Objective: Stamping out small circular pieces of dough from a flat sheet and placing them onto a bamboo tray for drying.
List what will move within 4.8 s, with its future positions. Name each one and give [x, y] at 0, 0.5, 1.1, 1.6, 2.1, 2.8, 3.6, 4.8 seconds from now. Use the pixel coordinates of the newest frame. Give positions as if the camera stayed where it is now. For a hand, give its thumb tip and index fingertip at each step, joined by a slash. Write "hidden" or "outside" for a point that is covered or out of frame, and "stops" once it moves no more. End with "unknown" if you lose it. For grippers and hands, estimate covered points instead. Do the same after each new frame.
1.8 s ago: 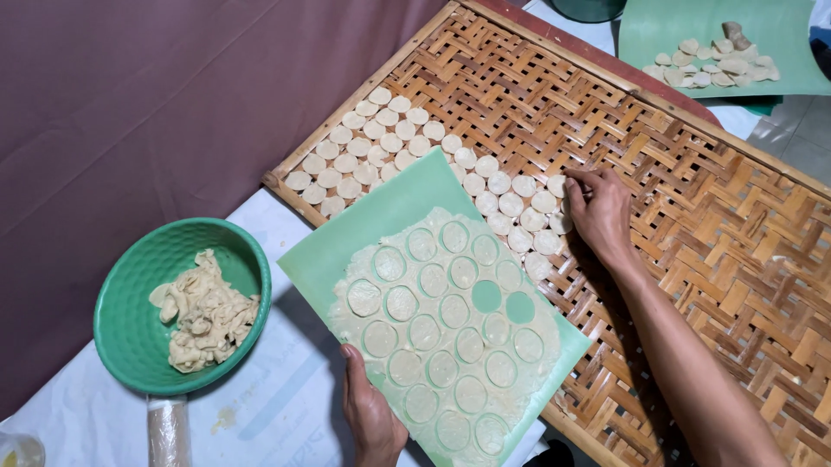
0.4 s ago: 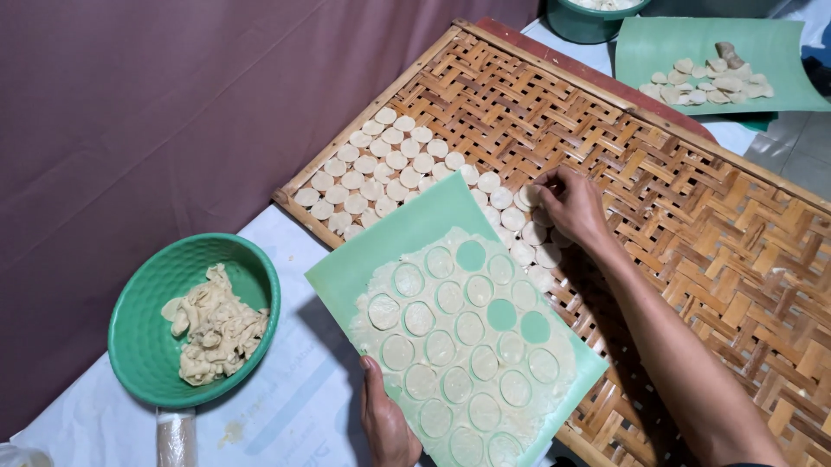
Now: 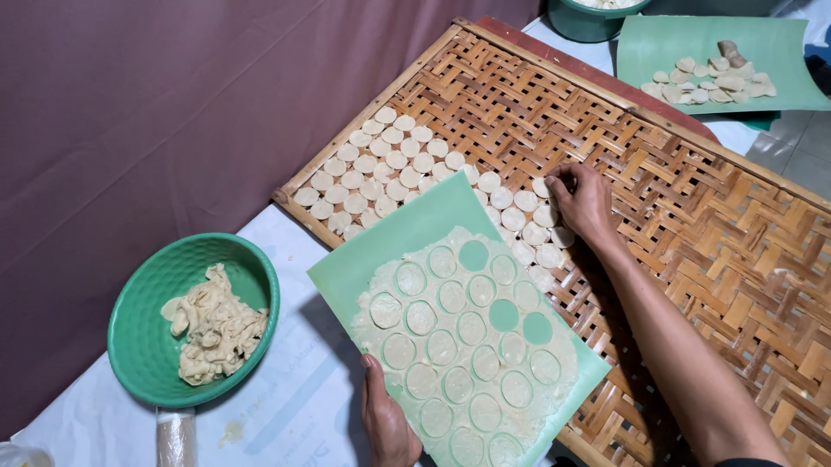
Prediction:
green plastic sheet with stamped dough: [458, 335] [460, 328] [468, 330] [465, 330] [469, 334] [470, 328] [475, 329] [475, 335]
small round dough disc: [441, 261] [447, 257] [457, 264] [464, 251] [518, 180] stops
small round dough disc: [410, 278] [415, 274] [425, 277] [419, 277] [417, 283] [418, 278] [420, 279] [506, 162]
left hand: [363, 362]/[388, 341] [369, 357]/[395, 334] [379, 356]/[402, 340] [372, 355]/[399, 336] [372, 359]/[398, 340] [373, 357]/[400, 336] [379, 358]/[400, 342] [378, 364]/[401, 343]
right hand: [550, 181]/[552, 178] [468, 264]/[458, 242] [458, 264]/[464, 258] [473, 246]/[467, 237] [525, 173]/[526, 168] [481, 233]/[473, 223] [426, 285]/[429, 281] [502, 154]/[507, 150]

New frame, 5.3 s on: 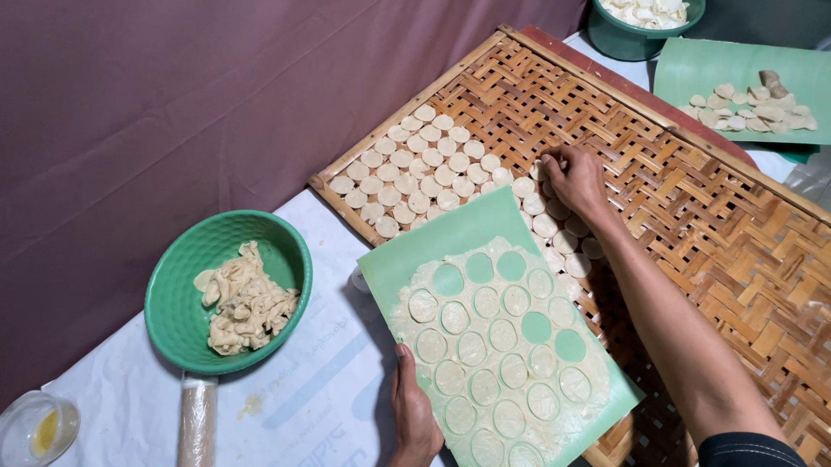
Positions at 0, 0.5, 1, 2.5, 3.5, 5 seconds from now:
small round dough disc: [422, 305] [422, 303] [424, 305] [427, 304] [520, 168] [520, 158]
right hand: [546, 158]/[546, 159] [534, 169]/[531, 164] [541, 166]/[547, 164] [433, 306]/[439, 296] [525, 161]/[526, 156] [506, 304]/[493, 288]

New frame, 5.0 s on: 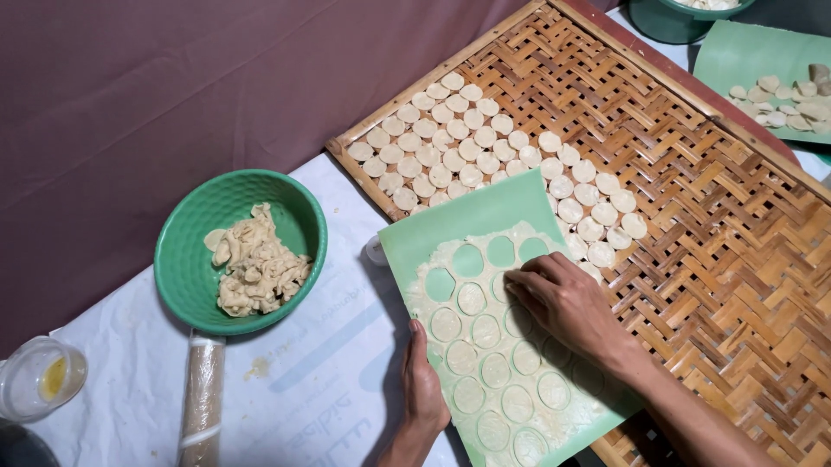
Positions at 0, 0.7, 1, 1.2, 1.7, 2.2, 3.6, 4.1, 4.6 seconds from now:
green plastic sheet with stamped dough: [510, 318] [512, 320] [511, 320] [515, 320] [516, 321] [498, 304] [501, 313] stops
small round dough disc: [503, 287] [508, 289] [534, 201] [533, 150] [539, 129] [530, 128] stops
small round dough disc: [471, 298] [474, 300] [473, 298] [476, 300] [475, 300] [459, 288] [469, 285] [520, 125] [518, 114]
right hand: [520, 292]/[508, 275] [508, 291]/[509, 285] [542, 198]/[541, 190] [537, 144]/[540, 142] [544, 121]/[548, 119] [498, 261]/[490, 244] [480, 281]/[470, 273] [526, 118]/[525, 116] [526, 106]/[525, 98]

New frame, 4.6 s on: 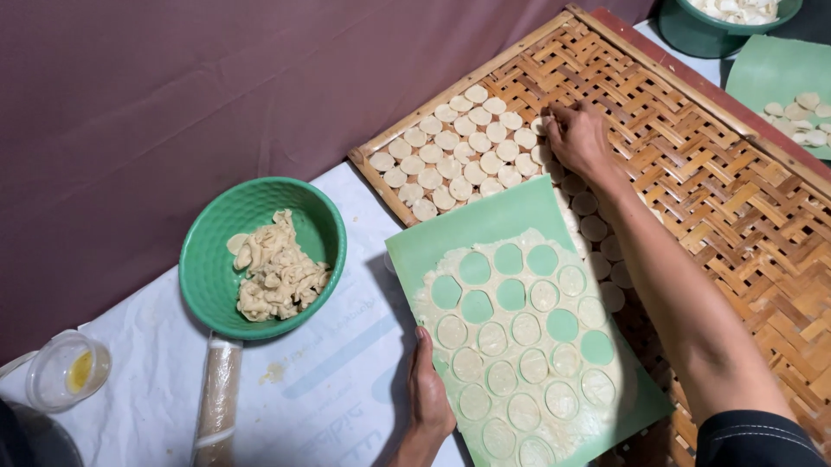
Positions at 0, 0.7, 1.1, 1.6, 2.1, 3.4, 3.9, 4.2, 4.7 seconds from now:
green plastic sheet with stamped dough: [522, 327] [513, 324] [514, 323] [515, 323] [525, 327] [461, 299] [430, 294] [424, 290] [421, 251]
small round dough disc: [451, 331] [448, 329] [445, 329] [467, 282] [518, 123] [531, 115] stops
small round dough disc: [544, 294] [541, 291] [541, 289] [543, 293] [545, 299] [480, 258] [452, 251] [446, 244] [454, 208]
small round dough disc: [571, 280] [567, 275] [569, 274] [571, 279] [573, 285] [503, 235] [491, 211] [484, 197] [471, 173]
small round dough disc: [526, 328] hidden hidden hidden [527, 332] [470, 295] [447, 287] [440, 279] [437, 241]
small round dough disc: [492, 339] hidden hidden [491, 333] [493, 342] [438, 315] [419, 308] [412, 299] [406, 257]
small round dough disc: [467, 365] [467, 359] [467, 358] [465, 360] [468, 368] [419, 348] [402, 342] [395, 333] [387, 286]
left hand: [418, 336]/[435, 322] [418, 334]/[433, 318] [418, 331]/[429, 320] [414, 334]/[429, 320] [417, 338]/[444, 321] [357, 330]/[391, 301] [340, 332]/[367, 302] [332, 323]/[357, 297] [328, 267]/[350, 247]
right hand: [549, 117]/[547, 109] [464, 334]/[449, 312] [459, 341]/[457, 319] [479, 276]/[475, 269] [525, 117]/[531, 118] [539, 119]/[543, 94] [462, 254]/[452, 240] [447, 243]/[457, 231] [458, 201]/[459, 199]

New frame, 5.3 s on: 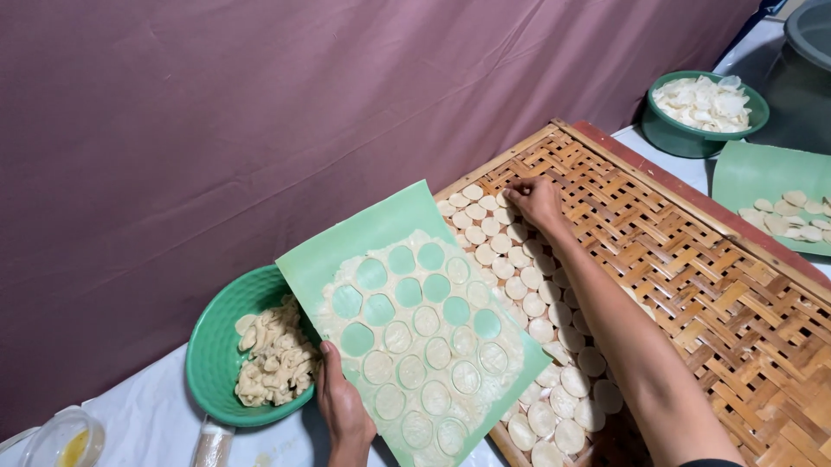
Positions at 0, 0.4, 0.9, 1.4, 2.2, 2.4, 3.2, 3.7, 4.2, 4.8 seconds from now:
small round dough disc: [457, 269] [456, 269] [455, 263] [455, 264] [485, 230] [489, 210] [485, 184] stops
small round dough disc: [426, 320] [427, 320] [429, 313] [427, 313] [428, 314] [430, 316] [427, 313] [428, 314] [429, 313] [483, 199]
right hand: [508, 193]/[509, 190] [512, 190]/[513, 185] [476, 257]/[469, 249] [466, 269]/[467, 263] [495, 230]/[495, 225] [496, 209]/[496, 203] [486, 204]/[484, 192] [441, 316]/[429, 304] [433, 315]/[432, 290] [487, 194]/[486, 191]

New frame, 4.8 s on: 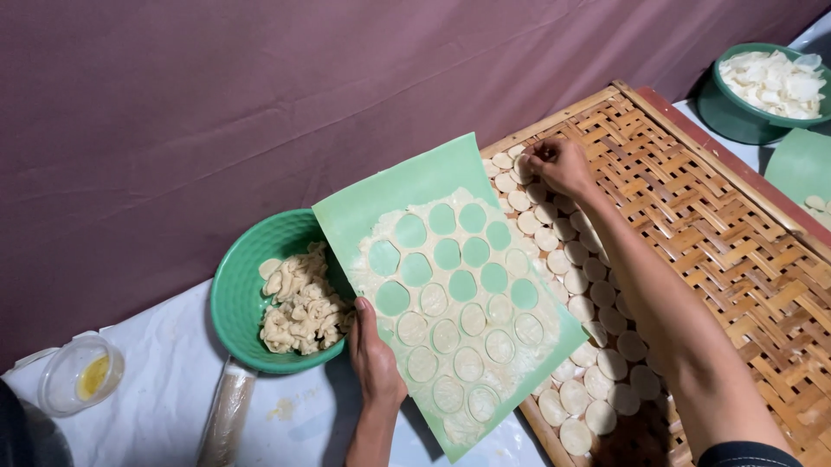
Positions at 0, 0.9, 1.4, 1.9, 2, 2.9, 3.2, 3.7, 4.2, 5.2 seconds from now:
small round dough disc: [525, 165] [532, 133] stops
small round dough disc: [432, 300] [424, 295] [427, 295] [429, 295] [430, 294] [555, 128] stops
small round dough disc: [412, 328] [404, 323] [409, 324] [411, 322] [413, 321] [414, 330] [414, 333] [416, 328] [412, 329] [442, 312]
right hand: [530, 160]/[529, 156] [495, 204]/[489, 192] [442, 301]/[432, 290] [431, 291]/[435, 292] [436, 291]/[437, 288] [565, 122]/[566, 118] [570, 126]/[571, 124] [554, 137]/[565, 119] [420, 326]/[405, 313] [452, 308]/[442, 299]

